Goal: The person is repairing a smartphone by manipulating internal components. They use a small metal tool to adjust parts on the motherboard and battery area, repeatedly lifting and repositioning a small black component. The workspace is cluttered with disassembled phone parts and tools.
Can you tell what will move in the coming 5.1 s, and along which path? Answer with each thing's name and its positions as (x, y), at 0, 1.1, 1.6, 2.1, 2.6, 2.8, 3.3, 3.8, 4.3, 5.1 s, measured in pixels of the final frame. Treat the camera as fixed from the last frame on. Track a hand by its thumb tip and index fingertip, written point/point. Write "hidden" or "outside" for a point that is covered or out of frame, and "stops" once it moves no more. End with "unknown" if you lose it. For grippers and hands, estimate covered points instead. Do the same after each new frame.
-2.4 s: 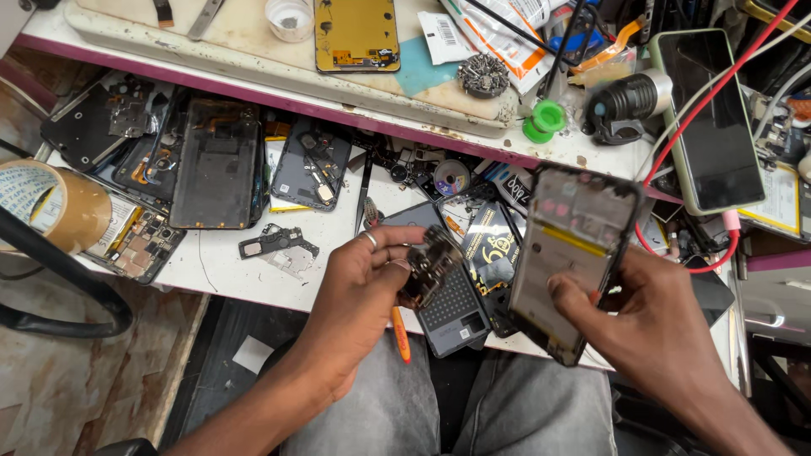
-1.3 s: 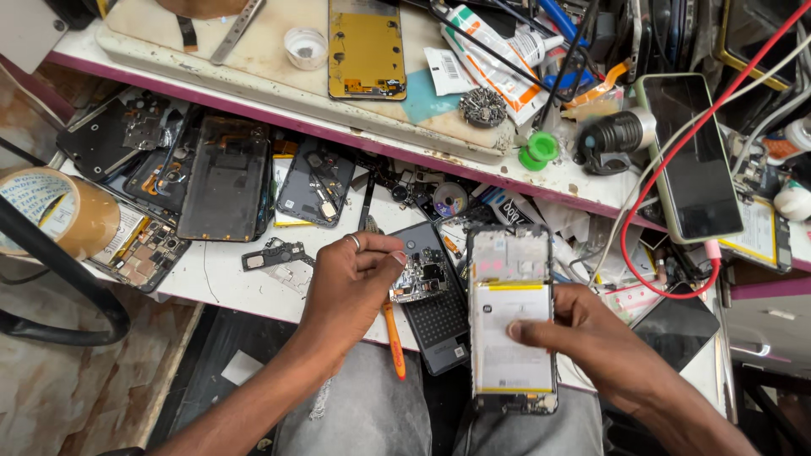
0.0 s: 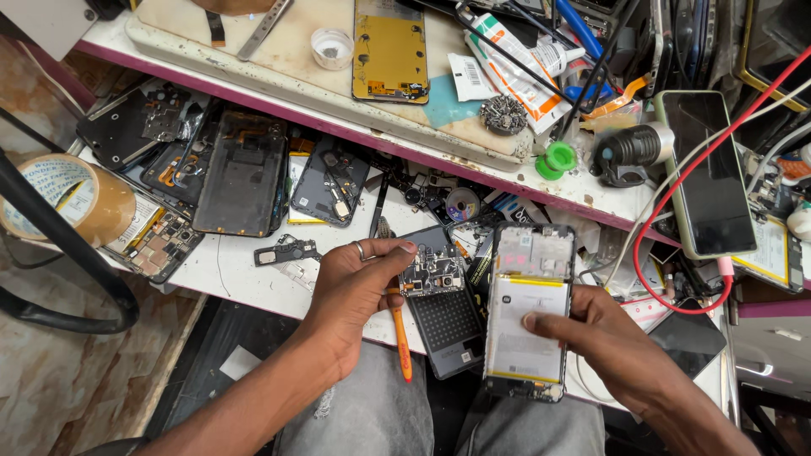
opened smartphone chassis with white battery: (530, 312) (527, 310) (526, 291) (527, 294) (529, 308) (536, 313) (550, 321) (548, 322) (530, 324) (498, 327)
phone motherboard with copper shielding: (432, 271) (467, 273) (512, 314) (519, 325) (437, 252) (418, 235) (435, 255) (436, 258) (432, 258) (424, 254)
left hand: (410, 251)/(411, 258) (450, 300)/(447, 281) (492, 397)/(495, 384) (501, 382)/(501, 390) (426, 260)/(422, 249) (402, 236)/(396, 229) (422, 251)/(414, 245) (422, 247)/(420, 253) (420, 246)/(412, 243) (475, 325)/(470, 305)
right hand: (531, 325)/(516, 322) (526, 322)/(516, 322) (530, 318)/(522, 316) (530, 324)/(518, 311) (530, 322)/(515, 317) (536, 328)/(520, 320) (549, 337)/(534, 329) (547, 339)/(531, 334) (532, 342)/(514, 331) (504, 347)/(485, 331)

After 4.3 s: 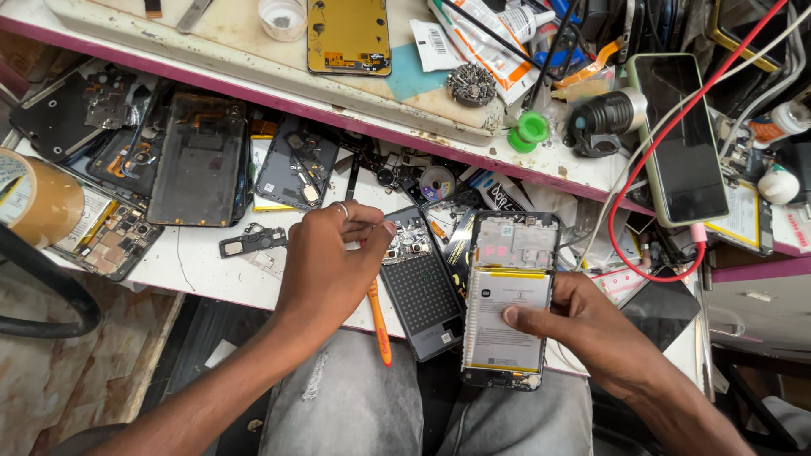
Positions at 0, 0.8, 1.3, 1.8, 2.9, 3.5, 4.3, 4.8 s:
opened smartphone chassis with white battery: (509, 299) (476, 305) (459, 292) (457, 298) (454, 280) (441, 278) (396, 250) (396, 237)
small flat metal pry tool: hidden hidden (517, 310) (514, 314) hidden hidden (486, 294) (483, 315)
left hand: (392, 226)/(385, 224) (451, 305)/(446, 284) (430, 285)/(426, 270) (420, 287)/(423, 280) (313, 202)/(451, 245) (409, 247)/(437, 249) (418, 273)/(419, 231) (439, 301)/(423, 233)
right hand: (512, 317)/(494, 306) (483, 324)/(465, 309) (480, 331)/(463, 326) (474, 344)/(461, 325) (513, 301)/(484, 291) (493, 317)/(468, 300) (519, 303)/(513, 279) (500, 335)/(493, 312)

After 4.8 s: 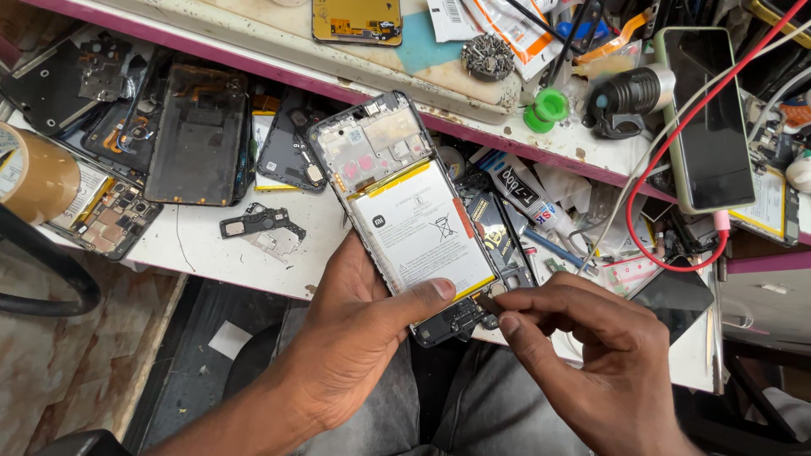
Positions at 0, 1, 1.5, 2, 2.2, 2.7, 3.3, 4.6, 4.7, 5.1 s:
opened smartphone chassis with white battery: (403, 219) (403, 209) (403, 210) (409, 216) (408, 217) (409, 222) (412, 234) (378, 212) (385, 215) (371, 219)
small flat metal pry tool: (492, 304) (491, 309) (491, 306) (489, 309) (487, 307) (488, 306) (495, 312) (461, 326) (462, 322) (474, 320)
left hand: (447, 288)/(431, 216) (451, 297)/(453, 240) (454, 297)/(454, 244) (452, 297)/(450, 245) (451, 296)/(447, 238) (448, 297)/(445, 238) (446, 288)/(439, 234) (438, 269)/(424, 229) (437, 265)/(430, 229) (418, 260)/(418, 224)
right hand: (509, 325)/(502, 301) (514, 328)/(503, 307) (515, 324)/(501, 306) (514, 314)/(494, 306) (512, 311)/(491, 304) (512, 311)/(493, 304) (515, 334)/(509, 307) (467, 345)/(463, 331) (468, 341)/(466, 332) (481, 340)/(473, 311)

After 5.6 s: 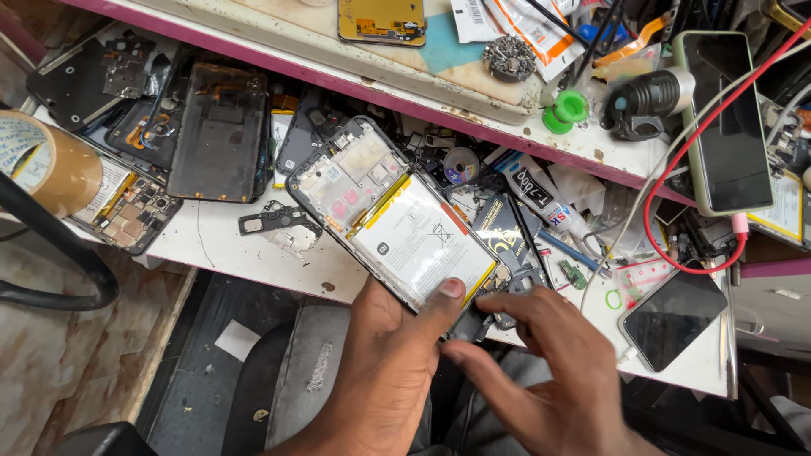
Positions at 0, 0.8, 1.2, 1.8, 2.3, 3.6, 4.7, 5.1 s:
opened smartphone chassis with white battery: (397, 225) (336, 189) (355, 201) (391, 214) (403, 216) (402, 221) (402, 218) (402, 224)
small flat metal pry tool: (490, 310) (489, 282) (468, 296) (525, 264) (502, 301) (490, 307) (495, 310) (498, 305)
left hand: (456, 291)/(442, 233) (394, 239)/(382, 207) (400, 246)/(395, 218) (429, 268)/(431, 236) (459, 284)/(449, 242) (473, 295)/(463, 262) (469, 286)/(461, 257) (462, 279)/(450, 242)
right hand: (452, 354)/(489, 302) (498, 270)/(489, 284) (480, 279)/(487, 315) (532, 270)/(508, 252) (517, 318)/(512, 293) (501, 321)/(497, 309) (507, 321)/(505, 314) (510, 302)/(521, 307)

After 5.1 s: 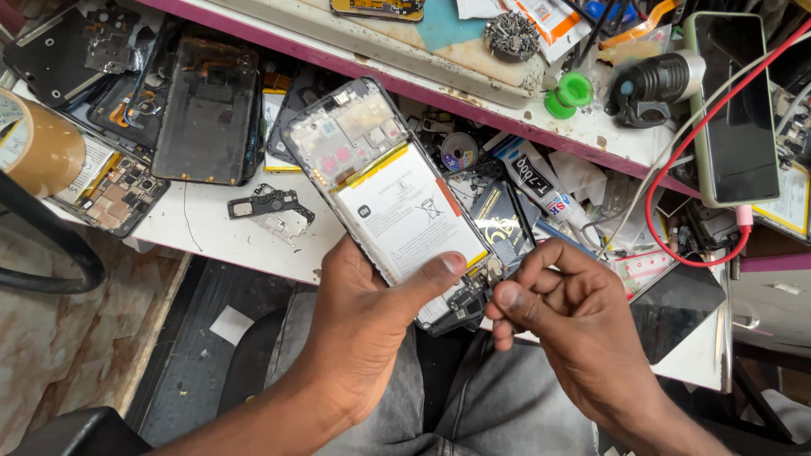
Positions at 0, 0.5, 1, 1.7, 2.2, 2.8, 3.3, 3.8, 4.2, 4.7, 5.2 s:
opened smartphone chassis with white battery: (393, 206) (378, 195) (384, 198) (382, 200) stops
small flat metal pry tool: (492, 291) (488, 304) (435, 347) (459, 356) (458, 354) (460, 353) (463, 352) (465, 346) (468, 349) (471, 353) (466, 343)
left hand: (454, 264)/(443, 226) (453, 259)/(438, 223) (456, 270)/(450, 243) (460, 272)/(463, 265) (452, 263)/(449, 244) (457, 267)/(453, 247) (456, 267)/(459, 253) (452, 262)/(450, 248) (453, 264)/(453, 250) stops
right hand: (505, 289)/(516, 294) (505, 307)/(499, 283) (456, 357)/(437, 343) (464, 336)/(449, 343) (465, 334)/(456, 339) (465, 333)/(452, 343) (466, 331)/(460, 342) (473, 322)/(459, 338) (469, 323)/(461, 343) (470, 329)/(462, 344) (471, 319)/(459, 336)

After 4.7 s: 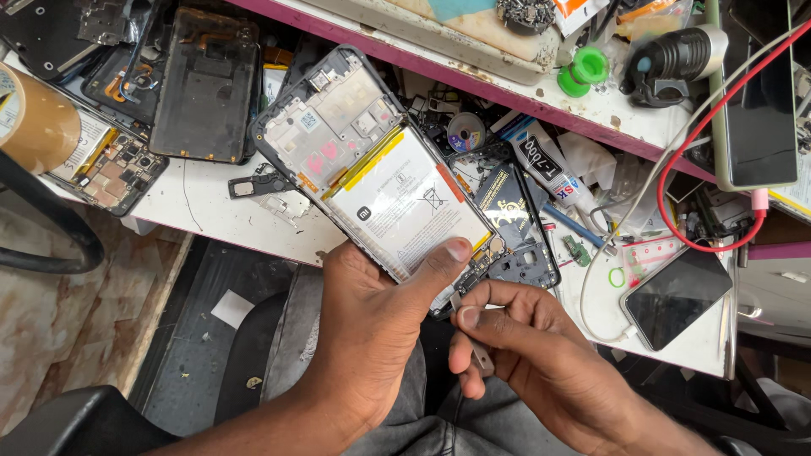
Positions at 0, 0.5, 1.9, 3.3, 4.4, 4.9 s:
opened smartphone chassis with white battery: (380, 184) (376, 182) (373, 188) (399, 189) (412, 194) (417, 203)
small flat metal pry tool: (473, 339) (467, 330) (477, 281) (486, 276) (471, 299) hidden
left hand: (459, 249)/(460, 237) (455, 246)/(457, 237) (441, 238)/(436, 212) (456, 254)/(460, 226) (453, 263)/(459, 234) (448, 271)/(451, 244)
right hand: (471, 315)/(463, 330) (473, 305)/(460, 322) (484, 291)/(478, 298) (505, 292)/(491, 277) (494, 307)/(482, 288) (486, 322)/(463, 304)

